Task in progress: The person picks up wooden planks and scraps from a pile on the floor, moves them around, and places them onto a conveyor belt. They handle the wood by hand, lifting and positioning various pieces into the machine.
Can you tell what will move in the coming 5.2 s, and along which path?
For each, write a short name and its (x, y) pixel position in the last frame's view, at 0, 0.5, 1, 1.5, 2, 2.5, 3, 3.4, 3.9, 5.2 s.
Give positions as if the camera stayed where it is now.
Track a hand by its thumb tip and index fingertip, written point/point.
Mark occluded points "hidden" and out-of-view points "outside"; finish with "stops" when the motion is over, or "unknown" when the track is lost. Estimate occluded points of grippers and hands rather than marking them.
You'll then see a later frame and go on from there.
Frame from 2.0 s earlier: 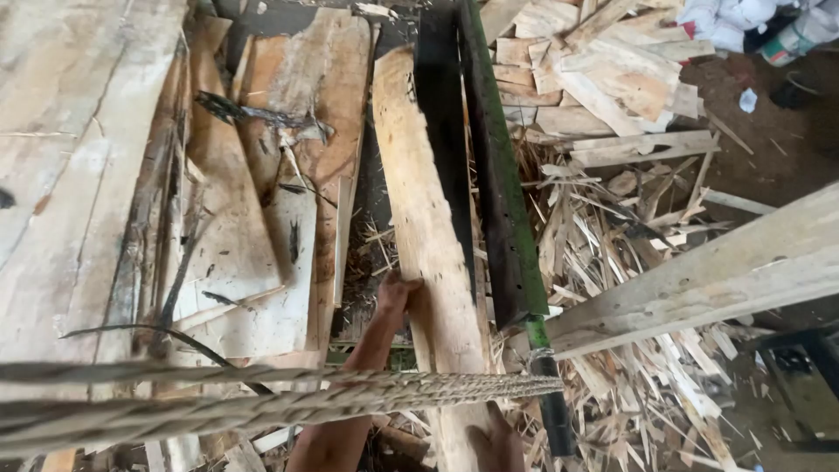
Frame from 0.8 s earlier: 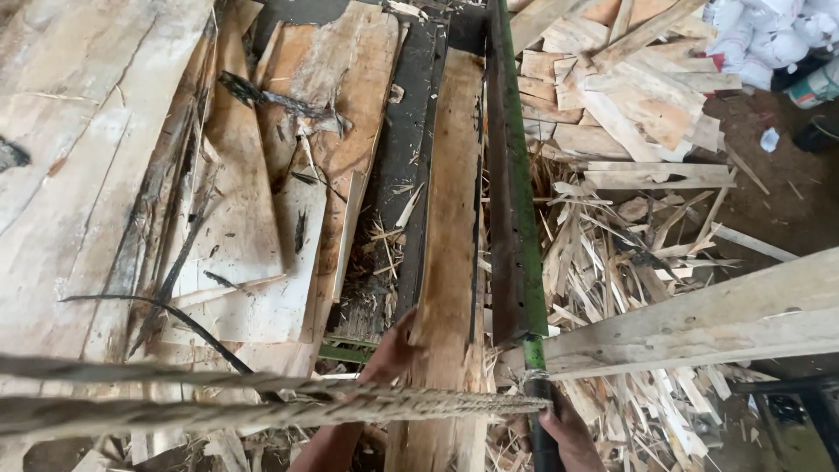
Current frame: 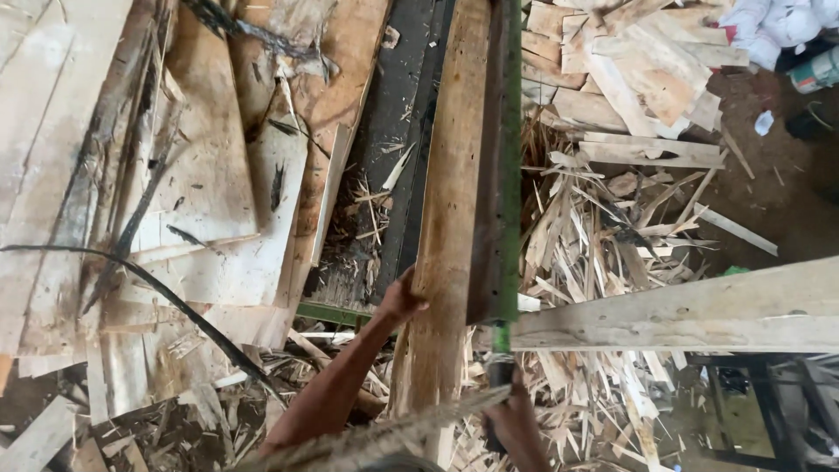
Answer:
long narrow veneer strip: (450, 197) (451, 197) (441, 193) (410, 199) (431, 224) (442, 238) (422, 219) (354, 200) (271, 241) (255, 226)
green cutter blade lever: (501, 184) (513, 194) (507, 201) (508, 195) (538, 229) (538, 229) (538, 229) (538, 229) (538, 229) (536, 237)
left hand: (426, 305)/(417, 262) (424, 282)/(415, 240) (413, 277)/(407, 244) (374, 313)/(366, 278) (393, 283)/(393, 281) (437, 228)/(427, 234) (433, 238)/(435, 231) (371, 238)/(348, 188) (271, 261)/(285, 237) (317, 245)/(317, 241)
right hand: (484, 396)/(498, 365) (496, 395)/(513, 365) (486, 396)/(496, 375) (485, 407)/(503, 383) (481, 406)/(473, 399) (442, 444)/(450, 447) (458, 413)/(459, 410) (486, 365)/(479, 361) (529, 337)/(520, 330) (515, 424)/(532, 374)

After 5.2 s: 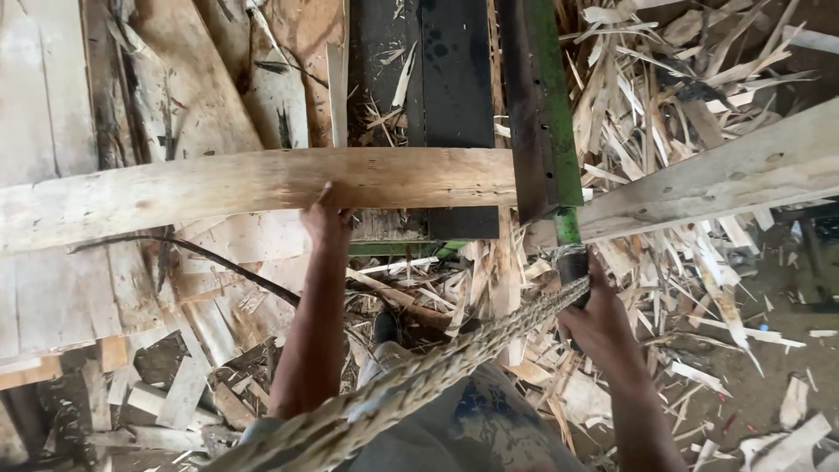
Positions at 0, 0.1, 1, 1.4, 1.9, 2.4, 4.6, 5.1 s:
long narrow veneer strip: (262, 182) (265, 182) (288, 174) (245, 184) (251, 167) (251, 162) (245, 209) (286, 284)
green cutter blade lever: (541, 111) (540, 109) (521, 111) (497, 108) (504, 90) (495, 101) (436, 38) (436, 38)
left hand: (326, 186)/(326, 183) (336, 184)/(339, 186) (360, 173)/(353, 177) (344, 172)/(351, 180) (368, 172)/(370, 170) (367, 153)/(365, 156) (319, 229)/(319, 221) (297, 293)/(301, 290)
right hand: (551, 308)/(563, 258) (555, 299)/(570, 248) (536, 294)/(563, 263) (507, 304)/(523, 279) (516, 302)/(539, 272) (525, 303)/(541, 271) unknown

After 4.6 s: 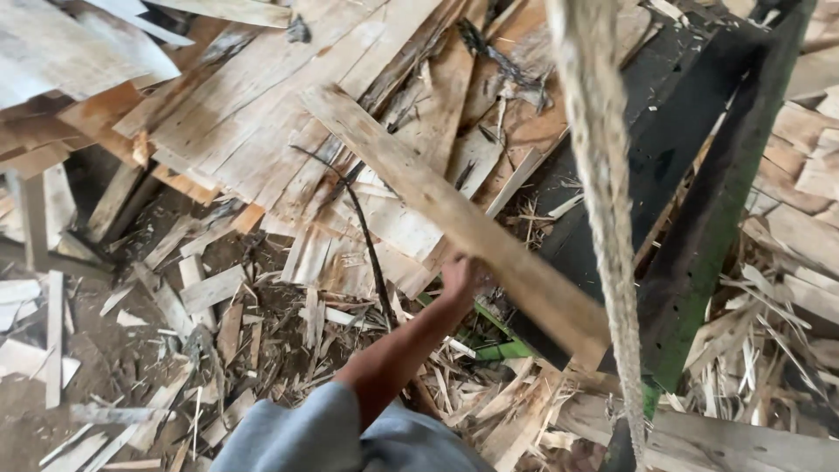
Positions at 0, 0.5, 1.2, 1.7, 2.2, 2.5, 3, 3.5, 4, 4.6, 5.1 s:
long narrow veneer strip: (452, 216) (430, 282) (220, 119) hidden hidden hidden hidden hidden hidden hidden hidden
jagged tapered veneer strip: hidden hidden hidden (314, 91) (314, 91) (314, 91) (314, 91) (300, 97) (292, 63) (348, 104) (434, 143)
left hand: (484, 268)/(487, 263) (435, 294)/(431, 295) (177, 123)/(200, 130) (253, 290)/(261, 290) (209, 216)/(209, 210) (215, 161)/(200, 141) (227, 144)/(217, 131) (221, 135)/(226, 144) (225, 131)/(228, 138) (264, 168)/(282, 171) (383, 168)/(401, 171)

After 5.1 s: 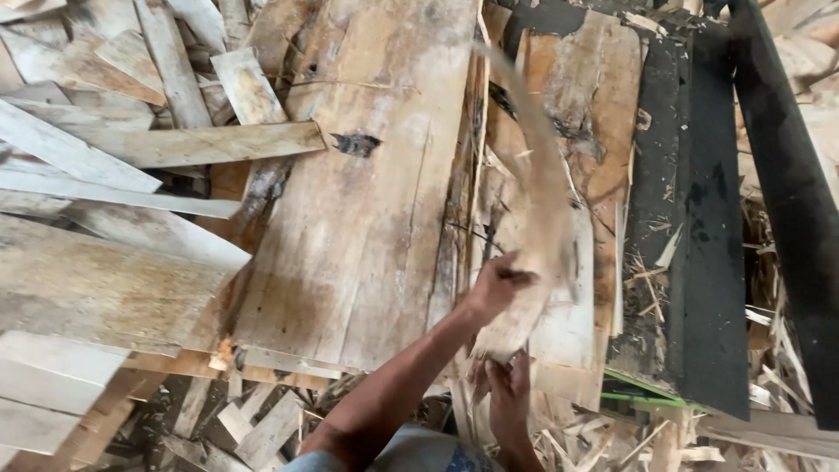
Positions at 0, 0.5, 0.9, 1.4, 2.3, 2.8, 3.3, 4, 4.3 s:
jagged tapered veneer strip: (540, 216) (819, 283) hidden hidden hidden hidden hidden hidden hidden
long dark bark piece: (570, 131) (570, 131) (570, 131) (570, 131) (570, 131) (554, 44) (563, 52) (597, 78) (637, 139)
wide veneer sheet: (367, 177) (367, 177) (367, 177) (367, 177) (365, 148) (360, 152) (350, 147) stops
left hand: (519, 267)/(522, 258) (695, 324)/(682, 266) (440, 333)/(414, 300) (452, 303)/(429, 270) (445, 225)/(409, 202) (439, 225)/(407, 200) (439, 227)/(405, 201) (437, 224)/(403, 198) (443, 218)/(409, 193)
right hand: (490, 363)/(498, 343) outside/(826, 291) (475, 308)/(493, 283) (483, 303)/(486, 285) (513, 141)/(531, 118) (493, 130)/(501, 129) (501, 138)/(505, 137) (546, 170)/(549, 167) (613, 197)/(617, 198)

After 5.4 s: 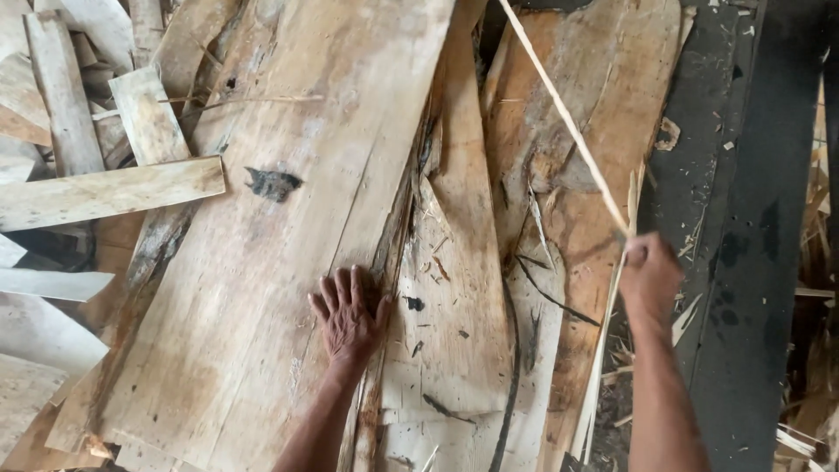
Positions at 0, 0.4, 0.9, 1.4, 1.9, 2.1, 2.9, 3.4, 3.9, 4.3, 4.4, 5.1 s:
long thin wood sliver: (564, 115) (708, 111) (733, 166) hidden hidden hidden hidden hidden hidden outside stops
wide veneer sheet: (295, 203) (313, 209) (304, 222) (299, 240) (293, 237) (285, 231) (262, 241) (237, 273) (254, 333) (296, 339) (329, 332) (364, 353)
left hand: (388, 298)/(351, 268) (384, 298)/(356, 268) (383, 297)/(355, 269) (368, 311)/(335, 279) (203, 392)/(151, 392) (233, 379)/(186, 374) (147, 400)/(138, 401) (126, 405)/(132, 401) outside/(260, 446) outside outside/(333, 470) (338, 264)/(352, 261)
right hand: (625, 250)/(625, 254) (679, 277)/(669, 281) (717, 322)/(705, 324) (537, 393)/(536, 383) (319, 406)/(320, 384) (311, 331)/(313, 313) (291, 446)/(312, 402) (297, 431)/(327, 400) outside/(387, 430) (364, 457)/(390, 424) outside/(404, 455) outside

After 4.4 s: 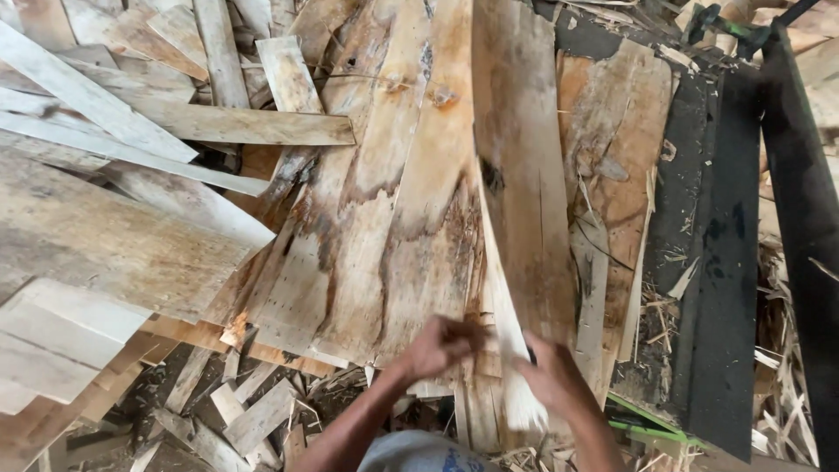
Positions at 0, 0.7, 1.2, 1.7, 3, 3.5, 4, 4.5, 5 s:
long thin wood sliver: (823, 269) (823, 269) (823, 269) (823, 269) (823, 269) (823, 269) (823, 269) (823, 269) outside
wide veneer sheet: (518, 203) (532, 225) (599, 248) (594, 255) (621, 286) (677, 301) (720, 299) (698, 296) (682, 286)
small dark bark chunk: (492, 174) (492, 174) (365, 203) (483, 182) hidden (531, 213) stops
left hand: (479, 339)/(486, 328) (466, 190)/(467, 194) (339, 224)/(347, 218) (456, 213)/(458, 202) (503, 408)/(498, 398) (543, 427)/(537, 405) (573, 446)/(572, 424) (586, 441)/(573, 412) (567, 427)/(558, 413)
right hand: (511, 353)/(520, 334) (543, 437)/(543, 407) (679, 453)/(672, 421) (695, 454)/(689, 416) (678, 468)/(681, 447) outside/(743, 457) outside outside outside

